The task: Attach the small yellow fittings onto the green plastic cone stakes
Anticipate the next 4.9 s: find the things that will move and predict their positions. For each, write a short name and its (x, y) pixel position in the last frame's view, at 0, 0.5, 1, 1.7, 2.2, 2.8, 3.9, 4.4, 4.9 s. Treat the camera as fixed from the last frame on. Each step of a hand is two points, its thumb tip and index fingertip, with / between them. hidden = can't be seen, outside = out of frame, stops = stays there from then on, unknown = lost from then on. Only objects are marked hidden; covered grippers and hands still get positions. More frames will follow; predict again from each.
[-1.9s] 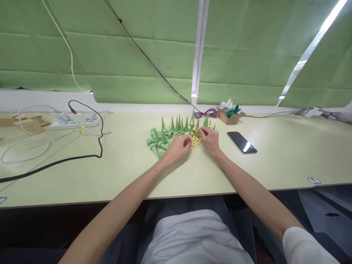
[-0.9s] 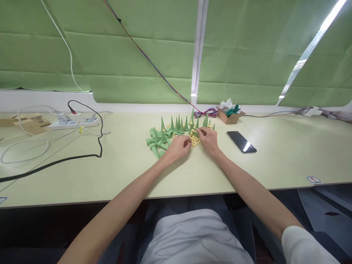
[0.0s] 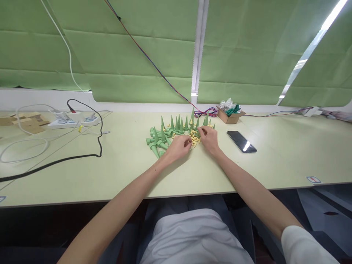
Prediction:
left hand: (191, 143)/(192, 146) (191, 143)/(193, 146) (191, 143)/(192, 147) (190, 142)/(192, 145) (184, 137)/(185, 135) (175, 130)/(173, 123) stops
right hand: (198, 127)/(198, 133) (199, 125)/(200, 132) (197, 125)/(198, 130) (200, 126)/(201, 120) (190, 141)/(188, 139) stops

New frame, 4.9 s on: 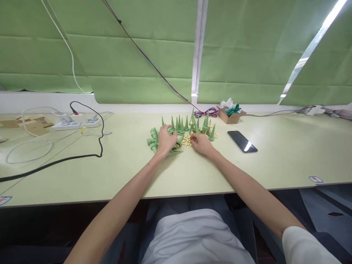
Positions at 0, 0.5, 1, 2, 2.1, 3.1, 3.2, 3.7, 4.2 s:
green plastic cone stake: (176, 152) (176, 152) (183, 148) (183, 144) (183, 144) (182, 139) stops
left hand: (175, 132)/(173, 125) (179, 129)/(181, 124) (183, 136)/(187, 134) (182, 135)/(180, 124) (183, 136)/(181, 126) (187, 141)/(186, 139) (187, 141)/(186, 138) (189, 141)/(188, 139) (190, 141)/(188, 138)
right hand: (193, 141)/(190, 141) (193, 141)/(190, 141) (192, 140)/(189, 141) (190, 141)/(189, 143) (190, 139)/(190, 141) (192, 134)/(193, 139) (192, 133)/(193, 139) (191, 134)/(191, 138) (190, 135)/(190, 139)

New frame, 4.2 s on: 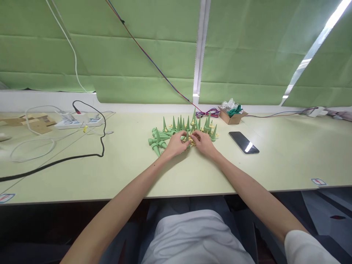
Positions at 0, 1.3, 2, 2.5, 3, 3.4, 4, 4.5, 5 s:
green plastic cone stake: (184, 139) (186, 143) (187, 143) (188, 142) (189, 137) (189, 135) (191, 139) (190, 143) (192, 134)
left hand: (192, 141)/(190, 138) (188, 138)/(184, 141) (189, 137)/(185, 140) (192, 138)/(187, 140) (191, 141)/(191, 139) (187, 135)/(187, 134) (192, 133)/(189, 143) (194, 136)/(189, 141) (192, 138)/(190, 138)

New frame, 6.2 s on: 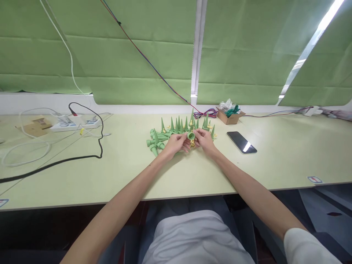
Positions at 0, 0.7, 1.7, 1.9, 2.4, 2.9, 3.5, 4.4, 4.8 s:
green plastic cone stake: (191, 136) (191, 141) (189, 133) (189, 134) (191, 135) (192, 138) (193, 144) (191, 136) (190, 135)
left hand: (189, 132)/(190, 142) (195, 138)/(189, 143) (189, 138)/(188, 137) (188, 133)/(185, 142) (191, 132)/(190, 145) (192, 135)/(191, 145) (194, 140)/(189, 145) (189, 141)/(187, 144) (187, 141)/(190, 138)

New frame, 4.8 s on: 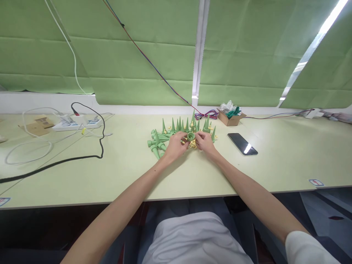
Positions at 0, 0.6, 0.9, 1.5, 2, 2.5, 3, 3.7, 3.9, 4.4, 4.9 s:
green plastic cone stake: (191, 136) (191, 137) (190, 139) (189, 135) (189, 132) (191, 133) (192, 132) (194, 141) (194, 144) (190, 136) (189, 136)
left hand: (188, 142)/(191, 139) (189, 130)/(188, 142) (191, 131)/(189, 142) (194, 137)/(189, 142) (191, 139)/(189, 137) (189, 139)/(190, 135) (189, 134)/(189, 143) (195, 136)/(190, 144) (195, 139)/(189, 144) (191, 142)/(189, 139) (189, 142)/(188, 137)

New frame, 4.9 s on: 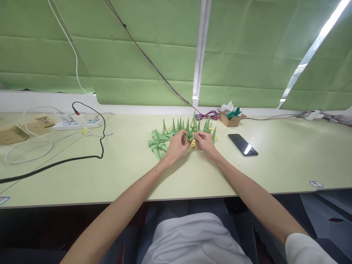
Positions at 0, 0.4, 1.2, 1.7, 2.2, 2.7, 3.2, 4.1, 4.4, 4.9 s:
left hand: (189, 142)/(189, 137) (189, 140)/(186, 136) (192, 133)/(191, 143) (196, 137)/(191, 143) (194, 141)/(189, 140) (192, 141)/(189, 138) (191, 140)/(191, 137) (189, 131)/(190, 147) (191, 133)/(190, 144) (194, 136)/(191, 145)

